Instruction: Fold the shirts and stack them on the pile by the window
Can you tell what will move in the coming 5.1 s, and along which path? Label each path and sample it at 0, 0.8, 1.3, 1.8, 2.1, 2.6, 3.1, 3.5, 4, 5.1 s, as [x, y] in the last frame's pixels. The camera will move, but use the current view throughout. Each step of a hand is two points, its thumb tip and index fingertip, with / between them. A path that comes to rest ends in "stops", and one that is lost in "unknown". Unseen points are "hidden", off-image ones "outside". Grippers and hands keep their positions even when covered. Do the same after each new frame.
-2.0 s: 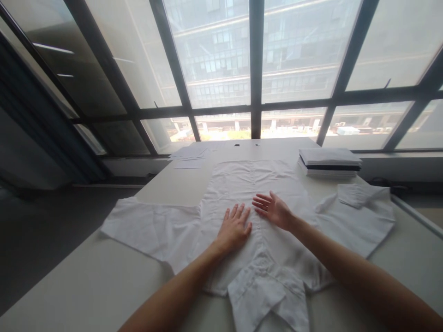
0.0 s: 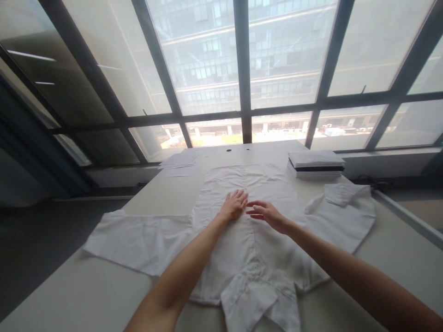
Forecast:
left hand: [246, 201]/[249, 194] [229, 235]/[232, 220] [246, 204]/[246, 195] [248, 208]/[245, 196] [248, 208]/[245, 196] unknown
right hand: [252, 206]/[248, 205] [280, 229]/[275, 216] [256, 193]/[250, 196] [276, 172]/[267, 173] [265, 166]/[256, 171] [266, 161]/[260, 160] [277, 164]/[274, 161] [249, 194]/[244, 193] stops

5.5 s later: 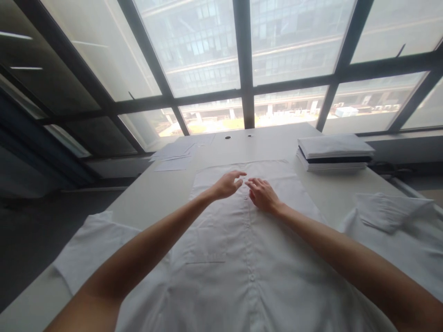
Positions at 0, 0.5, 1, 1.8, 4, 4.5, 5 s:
left hand: [244, 180]/[249, 175] [207, 260]/[210, 238] [204, 256]/[208, 234] [252, 252]/[253, 230] [262, 213]/[265, 217] [240, 202]/[239, 185] unknown
right hand: [252, 191]/[244, 184] [296, 230]/[292, 216] [298, 247]/[297, 226] [294, 233]/[292, 218] [270, 256]/[265, 254] [351, 271]/[342, 237] [361, 281]/[349, 243]

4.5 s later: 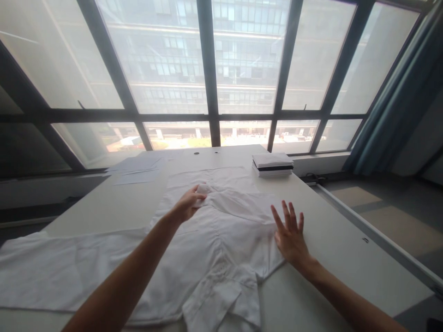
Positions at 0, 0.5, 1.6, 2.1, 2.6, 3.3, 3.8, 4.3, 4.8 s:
right hand: [281, 231]/[272, 208] [287, 238]/[278, 213] [261, 198]/[262, 201] [261, 201]/[264, 204] [261, 202]/[264, 205] [267, 193]/[262, 192] [251, 227]/[251, 212] [262, 221]/[258, 209] [243, 222]/[242, 209]

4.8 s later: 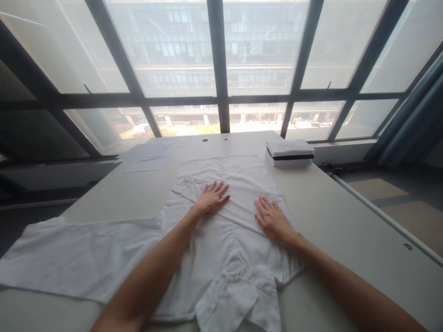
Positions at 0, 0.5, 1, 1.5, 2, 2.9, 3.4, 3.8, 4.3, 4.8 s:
right hand: [257, 215]/[256, 201] [260, 200]/[251, 198] [279, 193]/[270, 186] [273, 223]/[267, 210] [275, 226]/[268, 211] unknown

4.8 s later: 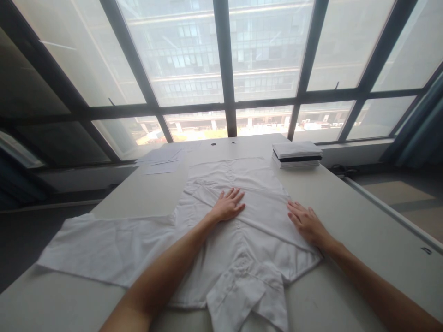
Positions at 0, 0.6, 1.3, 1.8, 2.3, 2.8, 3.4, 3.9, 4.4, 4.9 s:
right hand: [290, 214]/[285, 206] [289, 215]/[285, 206] [290, 216]/[285, 206] [285, 218]/[280, 203] [280, 226]/[275, 211] [280, 227]/[276, 211] [267, 200]/[266, 189] [273, 196]/[271, 185] [262, 213]/[258, 200] [263, 213]/[259, 200]

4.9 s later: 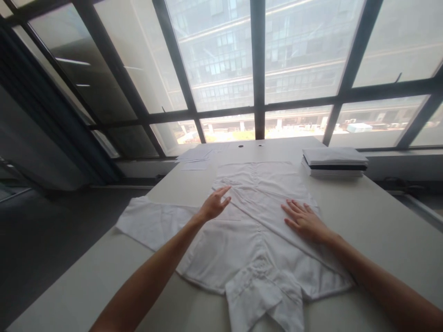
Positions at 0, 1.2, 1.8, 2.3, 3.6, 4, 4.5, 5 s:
left hand: [230, 197]/[232, 187] [157, 207]/[163, 192] [216, 220]/[219, 212] [229, 240]/[237, 222] [195, 210]/[202, 203] [184, 205]/[191, 201] [209, 214]/[214, 204] [203, 211]/[208, 203]
right hand: [286, 219]/[282, 206] [287, 216]/[282, 206] [241, 208]/[237, 207] [226, 206]/[228, 207] [243, 187]/[252, 169] [273, 166]/[285, 157] [276, 175]/[279, 176] unknown

